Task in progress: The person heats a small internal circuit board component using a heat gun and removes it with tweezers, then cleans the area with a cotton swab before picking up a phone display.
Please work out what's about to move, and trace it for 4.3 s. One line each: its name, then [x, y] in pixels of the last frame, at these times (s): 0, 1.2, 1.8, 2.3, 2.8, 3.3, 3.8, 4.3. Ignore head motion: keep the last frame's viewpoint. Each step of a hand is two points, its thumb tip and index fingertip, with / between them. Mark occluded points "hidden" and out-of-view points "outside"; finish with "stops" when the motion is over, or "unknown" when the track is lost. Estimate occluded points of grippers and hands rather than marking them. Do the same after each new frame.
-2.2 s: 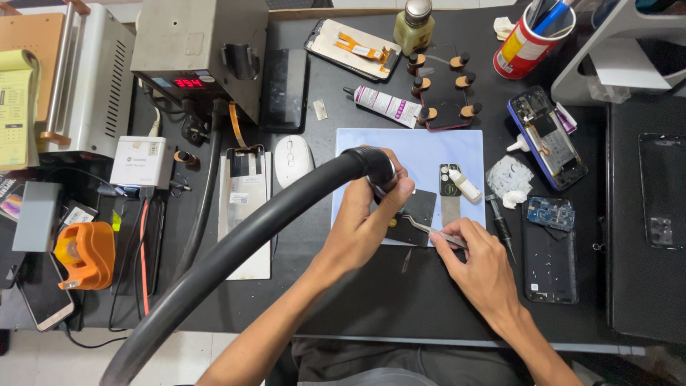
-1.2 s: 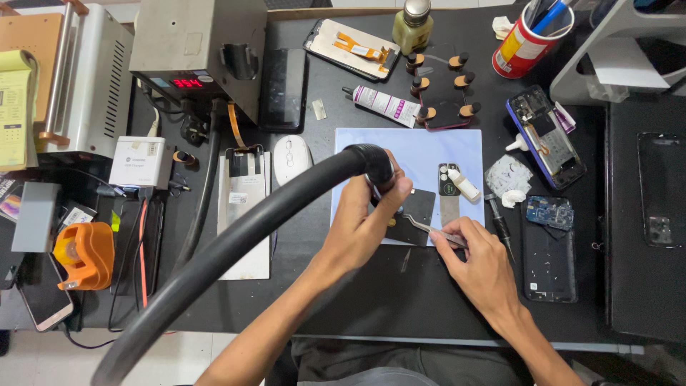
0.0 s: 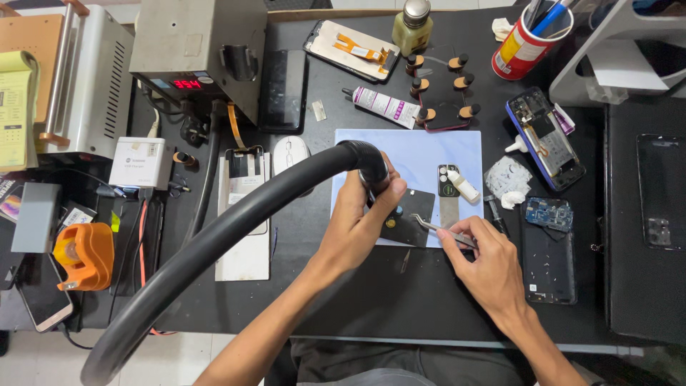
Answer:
curved metal tweezers: [444, 232] [443, 233] [443, 233] [438, 234] [431, 233] stops
right hand: [441, 234]/[456, 235] [440, 234]/[456, 237] [439, 235]/[455, 238] [433, 236]/[447, 236] [422, 236]/[435, 235] [419, 235]/[432, 234] stops

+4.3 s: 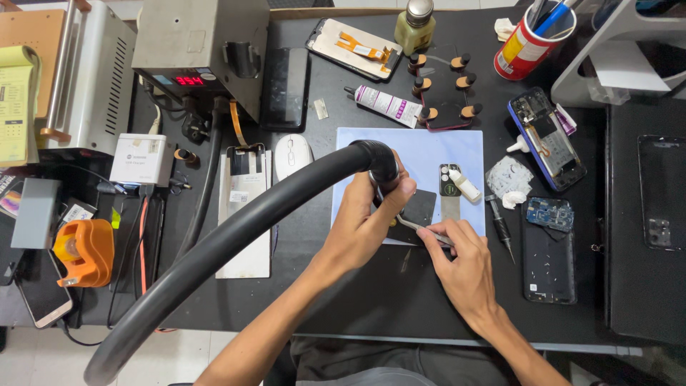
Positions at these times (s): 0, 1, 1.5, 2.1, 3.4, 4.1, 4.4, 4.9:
black heat gun with hose: [384, 169] [352, 158] [374, 164] [369, 156] [372, 141] stops
curved metal tweezers: [428, 232] [442, 232] [439, 234] [429, 240] stops
left hand: [412, 186]/[400, 186] [377, 164]/[369, 147] [405, 176]/[396, 174] [400, 173]/[391, 168] [403, 156]/[393, 145] [400, 156]/[391, 150] [401, 162]/[393, 161] [403, 159]/[395, 152]
right hand: [421, 235]/[429, 233] [438, 233]/[445, 229] [447, 240]/[440, 246] [437, 239]/[425, 252] [443, 238]/[434, 252] [438, 236]/[427, 248] [438, 235]/[426, 246] [435, 241]/[429, 249]

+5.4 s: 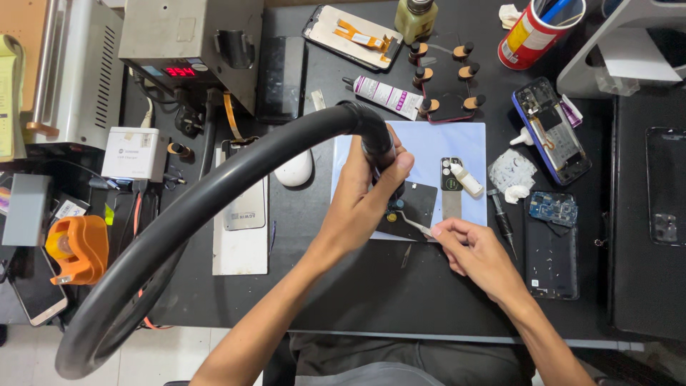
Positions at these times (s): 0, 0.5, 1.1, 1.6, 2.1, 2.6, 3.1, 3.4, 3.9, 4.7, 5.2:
black heat gun with hose: [377, 143] [385, 147] [388, 147] [385, 150] [390, 153] [360, 137] [378, 151] [379, 151] stops
left hand: [410, 159]/[399, 154] [417, 165]/[405, 160] [415, 166]/[404, 159] [413, 166]/[402, 166] [419, 172]/[407, 167] [387, 151]/[374, 122] [409, 166]/[400, 159] [409, 162]/[398, 163] stops
right hand: [436, 232]/[430, 242] [435, 229]/[428, 241] [434, 231]/[427, 241] [438, 237]/[434, 246] [453, 235]/[449, 228] [452, 236]/[448, 229] [443, 237]/[440, 231] [439, 236]/[437, 230] stops

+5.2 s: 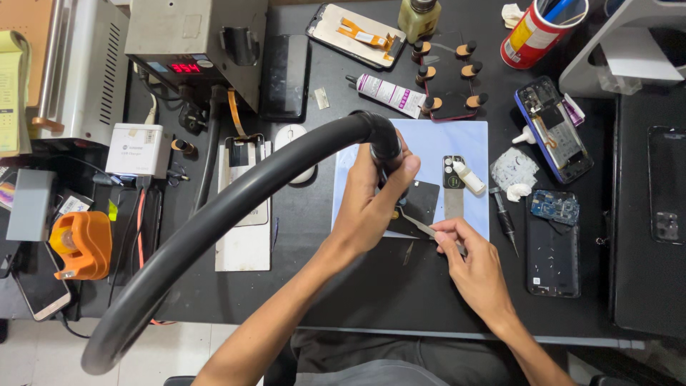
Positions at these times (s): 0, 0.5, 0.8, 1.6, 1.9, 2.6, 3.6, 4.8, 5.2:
black heat gun with hose: [385, 146] [358, 133] [381, 148] [174, 109] [176, 108] [171, 109] [164, 109] [175, 109] [182, 110]
curved metal tweezers: [431, 231] [430, 231] [431, 231] [475, 236] [495, 276] [511, 329] [498, 304] [453, 231] [480, 230]
tiny circuit board component: hidden hidden hidden [434, 222] [447, 277] [438, 323] [437, 278] [413, 212] [415, 210]
left hand: [414, 162]/[403, 162] [386, 144]/[376, 132] [409, 159]/[400, 149] [139, 85]/[135, 79] [145, 90]/[140, 80] [138, 89]/[133, 79] [127, 90]/[123, 81] [141, 83]/[140, 82] [146, 81]/[150, 80]
right hand: [438, 234]/[435, 228] [438, 236]/[435, 231] [441, 235]/[437, 228] [490, 242]/[492, 232] [516, 271]/[525, 267] [542, 331]/[545, 327] [538, 311]/[532, 290] [458, 239]/[465, 232] [476, 237]/[488, 233]

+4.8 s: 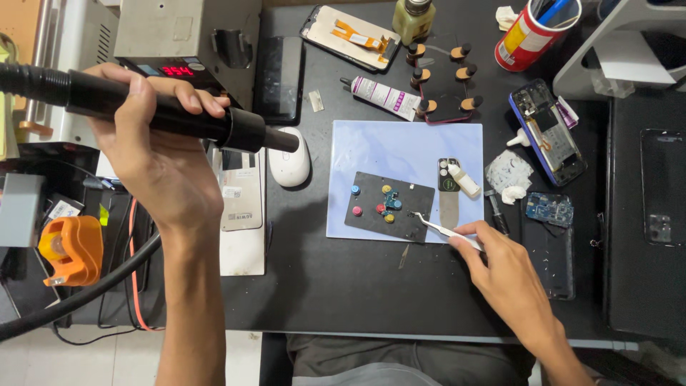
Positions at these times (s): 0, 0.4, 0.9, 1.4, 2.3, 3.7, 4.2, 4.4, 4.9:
black heat gun with hose: [171, 113] [179, 114] [200, 76] [226, 31] [234, 48] stops
curved metal tweezers: [451, 234] [478, 235] [467, 237] [459, 247] [454, 227] [209, 308] [225, 283] [249, 270] [466, 225]
left hand: [138, 87]/[136, 85] [142, 84]/[146, 84] [158, 111]/[169, 73] [192, 106]/[211, 76] [239, 118]/[261, 88] [204, 270]/[176, 242] [173, 263]/[136, 242] [170, 253]/[130, 240] [294, 218]/[281, 196]
right hand: [457, 242]/[464, 234] [474, 239]/[486, 235] [469, 230]/[479, 227] [465, 228]/[474, 222] [467, 227]/[474, 218] [277, 272]/[274, 225] [271, 265]/[270, 223] [278, 262]/[279, 223] [476, 220]/[463, 224]

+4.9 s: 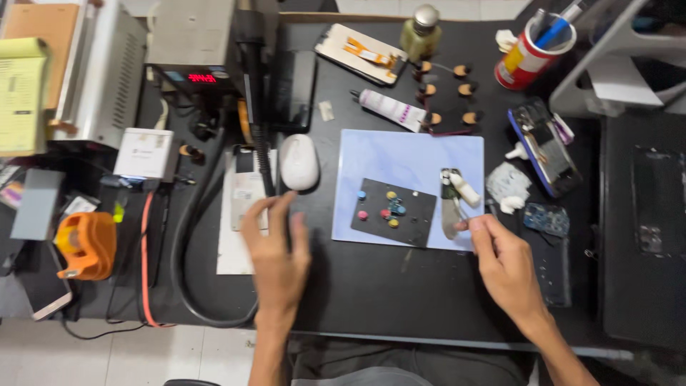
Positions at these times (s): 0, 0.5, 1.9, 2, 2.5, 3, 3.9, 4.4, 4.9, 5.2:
curved metal tweezers: [466, 220] [495, 223] [449, 210] stops
white cotton wad: [512, 204] [512, 204] [506, 202] [504, 201] [504, 197] [391, 208] [393, 205] [391, 205] [403, 200] [390, 212]
left hand: [300, 219]/[289, 197] [361, 206]/[350, 168] [366, 222]/[357, 182] [368, 222]/[358, 182] [371, 225]/[364, 186] [372, 229]/[363, 189] [382, 240]/[387, 203] [382, 241]/[382, 202] [379, 236]/[373, 195] [380, 236]/[374, 196]
right hand: [473, 227]/[460, 231] [450, 240]/[465, 229] [500, 211]/[506, 194] [500, 210]/[504, 196] [510, 203]/[509, 202] [395, 220]/[390, 210] [401, 223]/[395, 212] [399, 221]/[390, 208] [411, 208]/[407, 200] [398, 224]/[391, 214]

